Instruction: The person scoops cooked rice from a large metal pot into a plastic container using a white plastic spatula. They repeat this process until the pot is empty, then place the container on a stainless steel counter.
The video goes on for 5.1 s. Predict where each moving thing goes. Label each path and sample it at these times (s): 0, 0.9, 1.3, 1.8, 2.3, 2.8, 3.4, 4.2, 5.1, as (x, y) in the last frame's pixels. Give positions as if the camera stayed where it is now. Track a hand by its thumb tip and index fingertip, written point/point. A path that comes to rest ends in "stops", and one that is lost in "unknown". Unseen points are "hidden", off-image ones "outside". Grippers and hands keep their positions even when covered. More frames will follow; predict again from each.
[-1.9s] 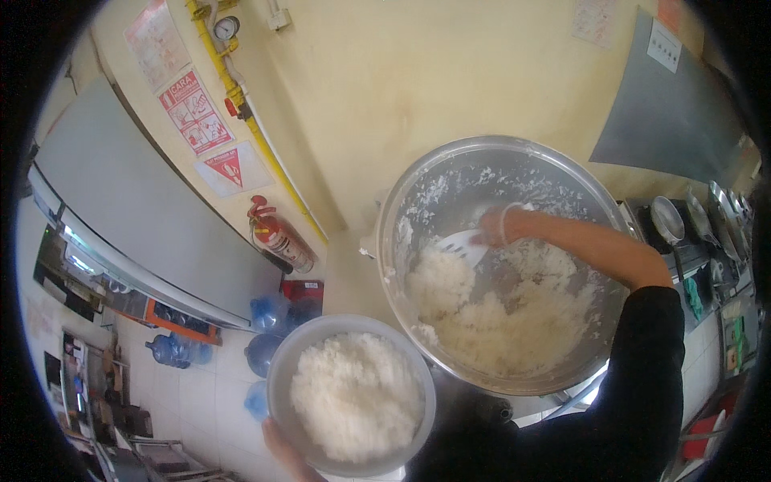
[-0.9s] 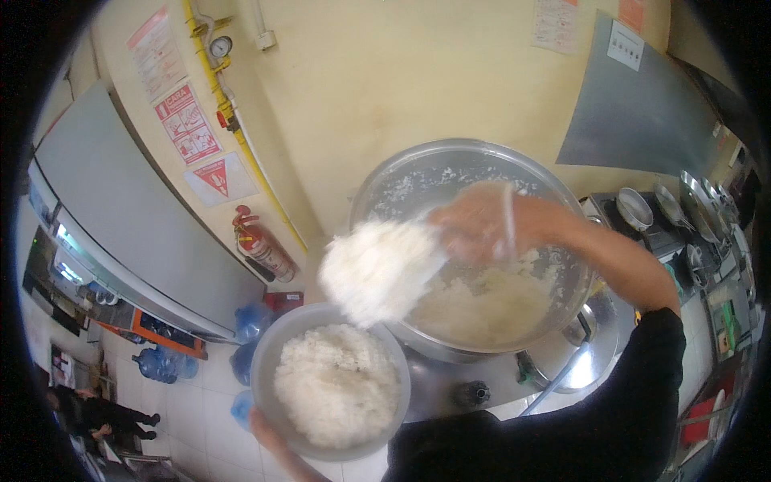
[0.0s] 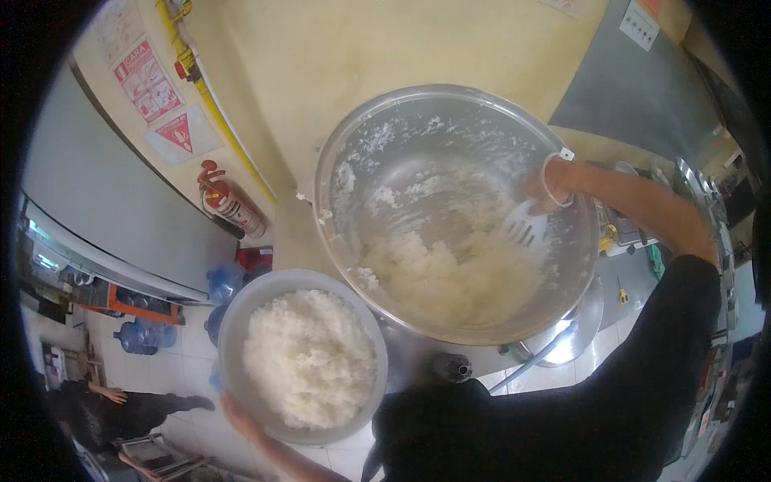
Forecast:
white slotted plastic spatula: (526, 223) (453, 283) (380, 304) (369, 254) (358, 265) (343, 273) (309, 227) (228, 335) (253, 298)
round gray plastic container: (302, 357) (277, 356) (259, 357) (258, 355) (256, 355) (254, 355) (259, 351) (253, 351) (252, 352)
left hand: (226, 395)/(225, 388) (212, 391)/(217, 384) (203, 389)/(202, 384) (202, 385)/(205, 380) (201, 383)/(207, 379) (199, 383)/(208, 380) (205, 378)/(205, 371) (206, 364)/(215, 364) (205, 364)/(215, 364)
right hand: (534, 214)/(539, 197) (461, 267)/(471, 263) (390, 299)/(415, 293) (390, 254)/(399, 244) (370, 260)/(382, 254) (353, 259)/(354, 252) (302, 200)/(315, 178) (261, 343)/(255, 330) (273, 305)/(277, 300)

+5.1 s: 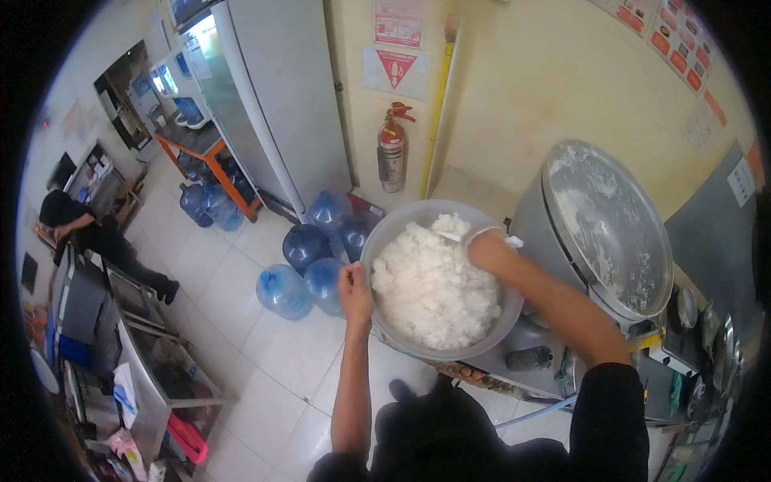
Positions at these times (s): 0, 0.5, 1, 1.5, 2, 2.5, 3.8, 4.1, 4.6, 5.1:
white slotted plastic spatula: (453, 236) (468, 232) (452, 235) (470, 267) (478, 292) (500, 259) (567, 247) (620, 224) (567, 220) (565, 231)
left hand: (357, 263)/(364, 270) (359, 261)/(366, 267) (359, 262)/(366, 266) (360, 263)/(366, 267) (359, 262)/(364, 266) (371, 324)/(364, 315) (396, 304)/(398, 290) (356, 246)/(345, 235) (359, 240)/(355, 240) (353, 246)/(349, 241)
right hand: (473, 253)/(474, 251) (496, 248)/(495, 244) (483, 248)/(485, 245) (499, 289)/(504, 284) (513, 310)/(512, 305) (516, 287)/(521, 286) (600, 300)/(603, 278) (634, 246)/(639, 246) (573, 222)/(582, 233) (570, 240)/(573, 240)

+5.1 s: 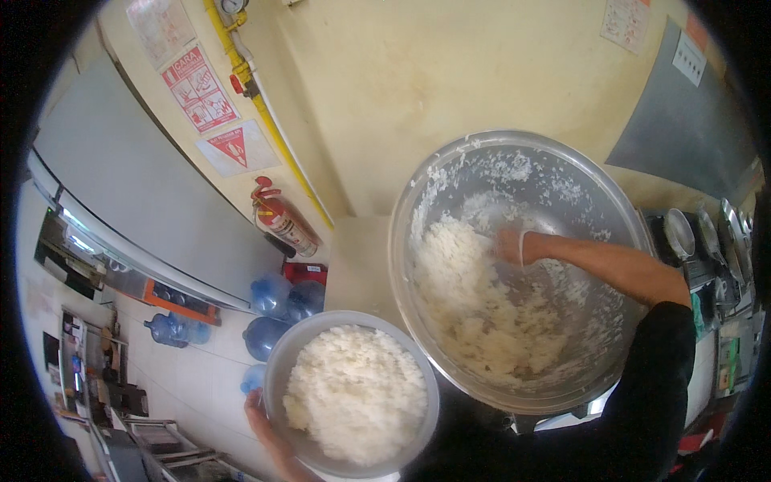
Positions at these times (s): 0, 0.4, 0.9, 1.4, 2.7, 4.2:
white slotted plastic spatula: (489, 247) (484, 269) (544, 251) (377, 369) (339, 394) (401, 407)
right hand: (499, 256)/(504, 252) (498, 280)/(497, 276) (564, 277)/(559, 270) (426, 386)/(414, 367) (382, 439)/(382, 423) (414, 423)/(434, 408)

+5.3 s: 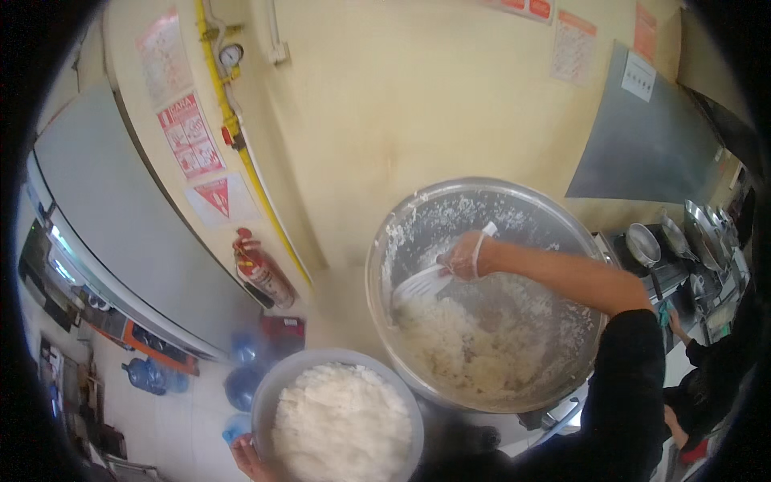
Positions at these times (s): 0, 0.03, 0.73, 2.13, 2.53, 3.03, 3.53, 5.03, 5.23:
white slotted plastic spatula: (424, 283) (424, 287) (427, 305) (493, 275) (345, 367) (498, 279) (479, 340) (293, 422) (301, 455)
left hand: (242, 440)/(249, 440) (242, 441)/(249, 441) (241, 439)/(250, 440) (246, 439)/(251, 436) (247, 437)/(252, 434) (246, 440)/(251, 436) (243, 441)/(249, 439) (246, 463)/(253, 451) (253, 459)/(261, 446)
right hand: (460, 261)/(462, 255) (456, 268)/(458, 262) (435, 298)/(460, 285) (534, 272)/(506, 259) (403, 361)/(406, 331) (517, 268)/(535, 256) (481, 339)/(493, 324) (335, 418)/(329, 410) (336, 443)/(333, 435)

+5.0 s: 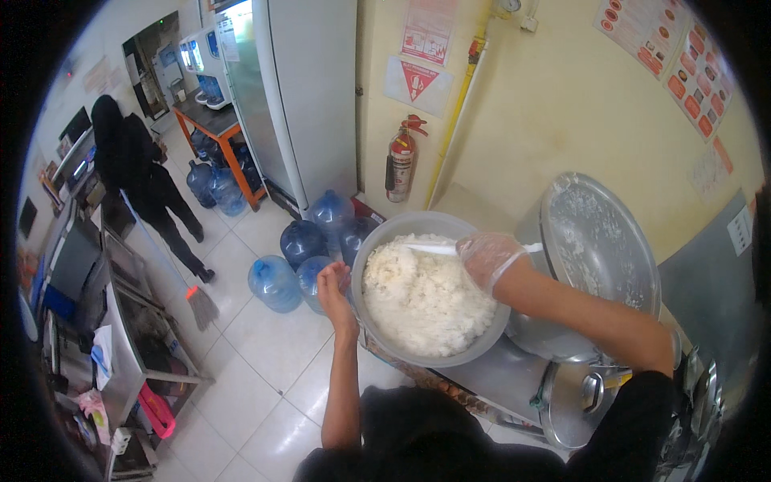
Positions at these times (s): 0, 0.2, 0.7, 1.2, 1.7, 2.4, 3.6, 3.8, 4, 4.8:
white slotted plastic spatula: (434, 247) (410, 281) (412, 242) (410, 270) (402, 279) (629, 246) (423, 272) (417, 279) (403, 289) (520, 251)
left hand: (327, 269)/(339, 265) (337, 270)/(348, 265) (343, 270)/(351, 268) (345, 272)/(354, 270) (337, 276)/(351, 272) (332, 276)/(348, 274) (364, 289)/(357, 281) (365, 293)/(358, 283) (365, 293)/(358, 282) (345, 292)/(347, 283)
right hand: (475, 260)/(473, 253) (455, 283)/(455, 277) (439, 257)/(451, 263) (436, 276)/(448, 289) (421, 287)/(436, 302) (628, 297)/(633, 292) (443, 288)/(451, 295) (433, 301)/(443, 309) (416, 309)/(429, 319) (526, 307)/(536, 277)

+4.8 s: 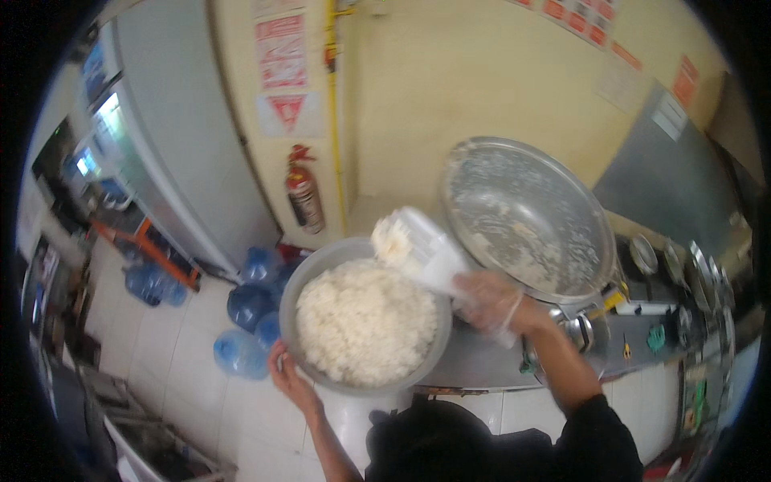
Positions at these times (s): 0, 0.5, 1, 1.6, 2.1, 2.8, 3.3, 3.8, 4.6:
white slotted plastic spatula: (428, 253) (571, 213) (549, 262) (513, 289) (471, 246) (437, 195) (473, 171) (485, 240) (533, 239)
round gray plastic container: (365, 316) (358, 322) (336, 351) (342, 349) (353, 337) (364, 318) (364, 317) (359, 324) (354, 330)
left hand: (286, 355)/(284, 345) (260, 349)/(263, 337) (239, 365)/(245, 357) (244, 359)/(252, 354) (254, 355)/(267, 346) (264, 344)/(277, 333) (265, 345)/(276, 332) (270, 342)/(269, 333) (264, 344)/(266, 335)
right hand: (456, 306)/(456, 271) (592, 233)/(591, 229) (556, 251)/(564, 243) (511, 283)/(503, 285) (488, 231)/(491, 235) (465, 176)/(469, 173) (509, 160)/(516, 161) (500, 232)/(510, 234) (540, 231)/(548, 227)

